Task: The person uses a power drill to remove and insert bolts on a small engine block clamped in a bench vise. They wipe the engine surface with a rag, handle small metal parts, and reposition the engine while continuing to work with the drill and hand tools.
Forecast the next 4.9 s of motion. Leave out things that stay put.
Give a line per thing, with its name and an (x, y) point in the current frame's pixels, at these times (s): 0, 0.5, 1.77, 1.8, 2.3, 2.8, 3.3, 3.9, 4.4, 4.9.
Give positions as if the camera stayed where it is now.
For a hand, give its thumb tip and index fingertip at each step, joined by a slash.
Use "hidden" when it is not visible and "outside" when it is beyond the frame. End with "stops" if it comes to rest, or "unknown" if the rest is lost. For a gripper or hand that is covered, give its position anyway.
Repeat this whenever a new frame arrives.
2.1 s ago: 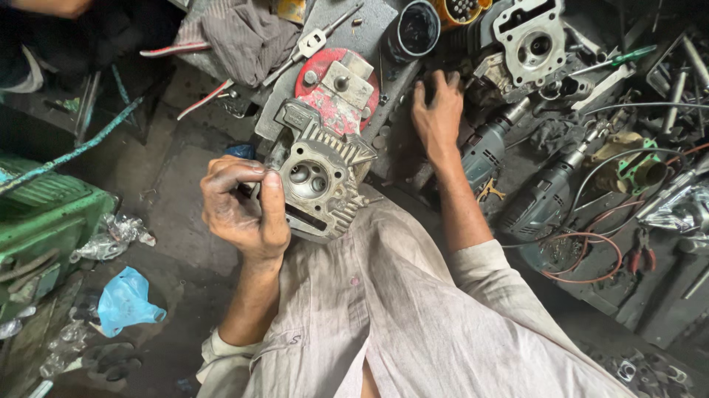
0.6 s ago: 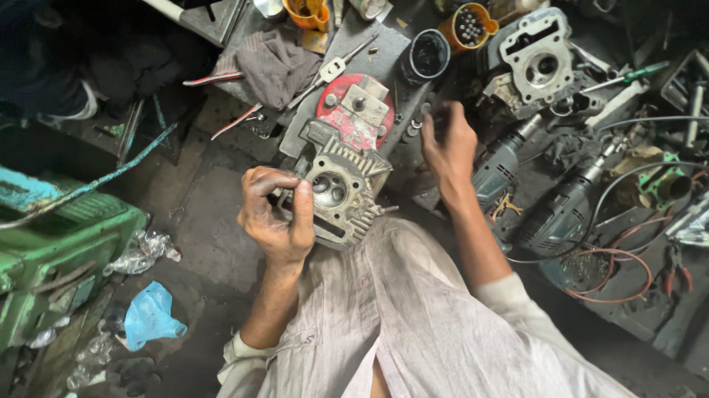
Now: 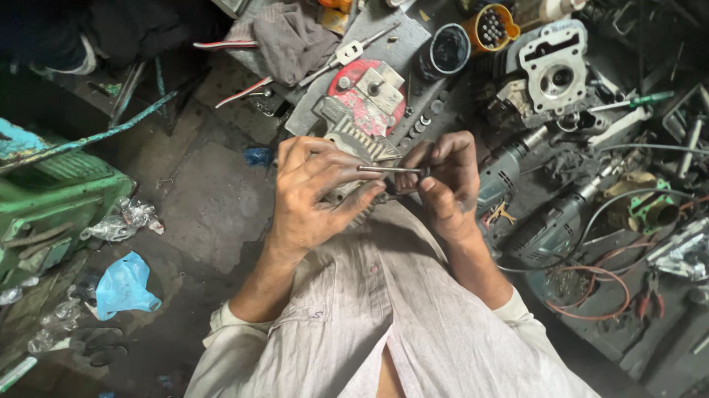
steel engine valve: (393, 170) (384, 166) (412, 166) (412, 166) hidden hidden hidden hidden hidden hidden
steel engine valve: hidden hidden hidden hidden hidden hidden hidden hidden (479, 96) (451, 152)
left hand: (381, 189)/(371, 171) (372, 185)/(352, 172) (305, 161)/(276, 148) (303, 161)/(275, 149) (286, 165)/(260, 157) (281, 161)/(259, 156) (290, 158)/(271, 154) (278, 159)/(260, 159) (276, 157)/(260, 155) (313, 165)/(301, 156)
right hand: (426, 179)/(438, 155) (412, 155)/(427, 136) (398, 172)/(413, 167) (420, 159)/(443, 159) (454, 109)/(456, 103) (455, 89)/(465, 75) (495, 90)/(509, 65) (445, 88)/(460, 79) (504, 104)/(503, 92) (467, 139)/(472, 112)

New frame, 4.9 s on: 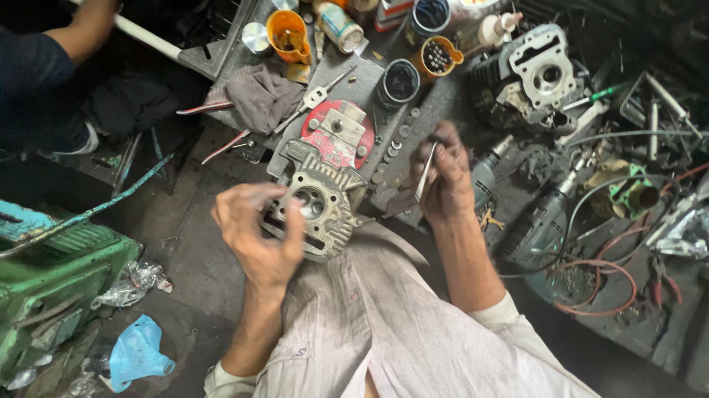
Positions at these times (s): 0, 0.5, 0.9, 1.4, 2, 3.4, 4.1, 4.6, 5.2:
finned metal cylinder head: (316, 207) (316, 207) (316, 207) (316, 207) (316, 207) (319, 196) (319, 190) (307, 207) (307, 207)
steel engine valve: (427, 169) (387, 182) (361, 204) (346, 192) (341, 197) hidden hidden hidden hidden
dark brown rag: (401, 190) (401, 190) (401, 190) (401, 190) (401, 190) (401, 190) (401, 190) (443, 163) (514, 180)
left hand: (295, 201)/(282, 195) (364, 210)/(357, 200) (335, 198)/(328, 189) (309, 177)/(302, 180) (315, 176)/(308, 179) (321, 207)/(317, 179) (308, 184)/(300, 164) unknown
right hand: (438, 156)/(439, 130) (401, 177)/(428, 154) (370, 208)/(396, 183) (353, 179)/(351, 166) (375, 210)/(345, 193) (377, 189)/(363, 182) (372, 182)/(362, 171) (420, 151)/(434, 130) (534, 168)/(512, 149)

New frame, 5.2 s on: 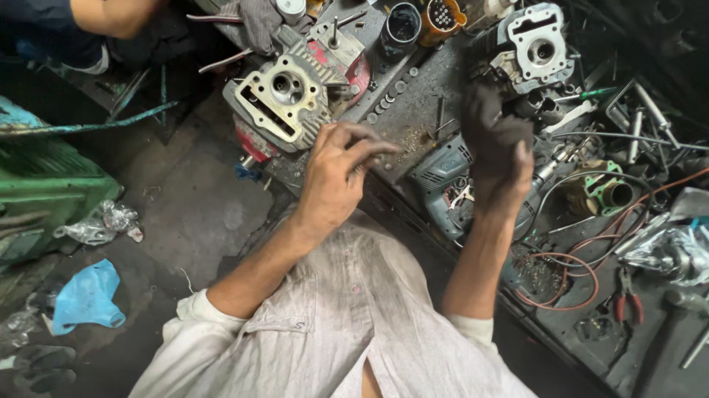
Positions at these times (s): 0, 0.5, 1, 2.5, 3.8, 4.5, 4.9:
steel engine valve: hidden (411, 208) (416, 225) hidden hidden hidden hidden
dark brown rag: (493, 130) (434, 199) (434, 197) (412, 120) stops
left hand: (370, 160)/(384, 150) (404, 207)/(406, 210) (405, 241)/(417, 238) (320, 153)/(322, 153) (330, 180)/(337, 169) (335, 172)/(343, 163) (337, 175)/(341, 164)
right hand: (517, 145)/(500, 128) (424, 216)/(433, 183) (430, 211)/(433, 196) (417, 88)/(424, 59) (456, 42)/(463, 32) (456, 37)/(479, 24) (454, 39)/(476, 30)

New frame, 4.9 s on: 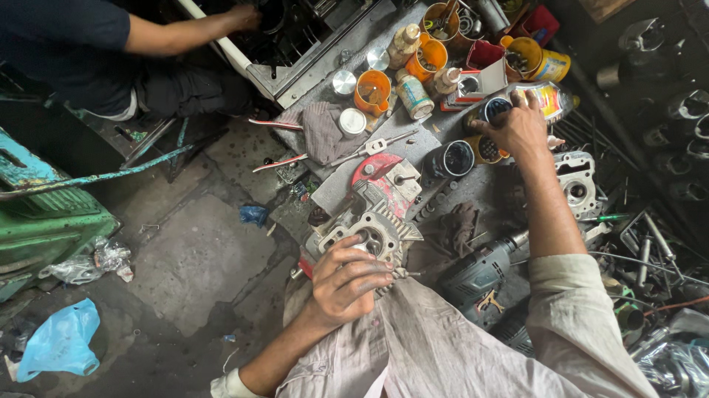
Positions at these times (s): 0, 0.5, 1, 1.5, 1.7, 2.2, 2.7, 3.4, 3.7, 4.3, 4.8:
steel engine valve: hidden hidden hidden (441, 329) (454, 339) (454, 314) (441, 272) (448, 255) (470, 292) (469, 325) (456, 314)
left hand: (376, 280)/(386, 278) (359, 253)/(368, 255) (384, 275)/(384, 276) (433, 320)/(438, 331) (444, 331)/(453, 343) (443, 315)/(438, 328) (443, 294)/(422, 285) (455, 272)/(430, 263) (461, 295)/(445, 286) (458, 318)/(443, 313) (448, 323)/(435, 325)
right hand: (473, 128)/(493, 122) (501, 108)/(526, 106) (517, 269)/(460, 225) (488, 323)/(445, 267) (480, 336)/(444, 271) (444, 353)/(451, 282) (427, 303)/(435, 245) (443, 289)/(464, 252) (434, 295)/(478, 247) (458, 324)/(488, 291) (476, 333)/(456, 301)

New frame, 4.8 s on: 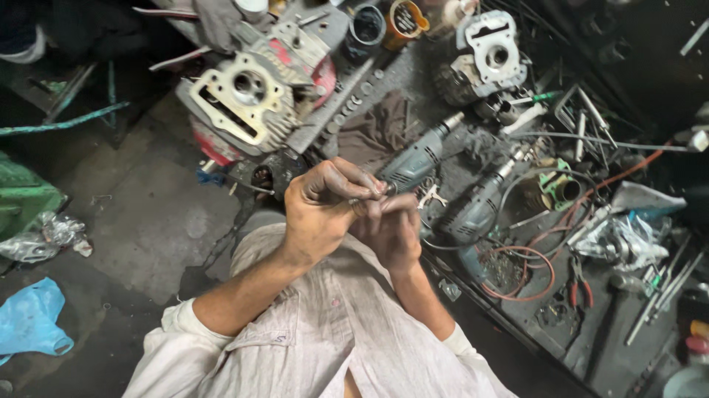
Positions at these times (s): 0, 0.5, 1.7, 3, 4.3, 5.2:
steel engine valve: (383, 193) (332, 173) (286, 124) (263, 105) (263, 105) hidden
left hand: (374, 200)/(357, 198) (304, 233)/(310, 229) (214, 162)/(194, 138) (192, 202)/(161, 189) (235, 183)/(216, 168) (289, 180)/(263, 92)
right hand: (410, 216)/(390, 190) (351, 167)/(371, 152) (323, 137)/(329, 117) (378, 143)/(387, 117) (422, 113)/(430, 106) (311, 156)/(309, 154)

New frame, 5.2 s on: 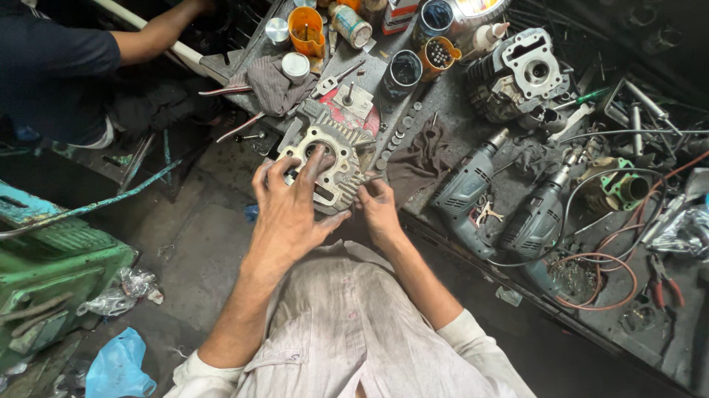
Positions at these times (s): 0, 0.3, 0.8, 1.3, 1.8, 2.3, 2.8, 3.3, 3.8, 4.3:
finned metal cylinder head: (322, 161) (320, 161) (319, 164) (317, 161) (320, 164) (320, 159) (322, 163) (347, 178) (356, 201) (361, 224)
steel engine valve: hidden hidden hidden hidden hidden hidden hidden (353, 176) (363, 200) (369, 223)
left hand: (347, 219)/(319, 146) (332, 226)/(311, 151) (322, 233)/(319, 154) (326, 229)/(334, 158) (332, 228)/(331, 154) (331, 230)/(329, 153) (336, 231)/(336, 158) (269, 128)/(266, 113) (305, 91)/(289, 53) (340, 119)/(320, 76)
right hand: (355, 186)/(352, 184) (350, 189)/(345, 182) (339, 196)/(334, 192) (333, 199)/(334, 194) (347, 195)/(342, 188) (325, 213)/(333, 177) (345, 209)/(341, 186) (369, 210)/(368, 193) (377, 231)/(376, 215) (377, 258)/(377, 244)

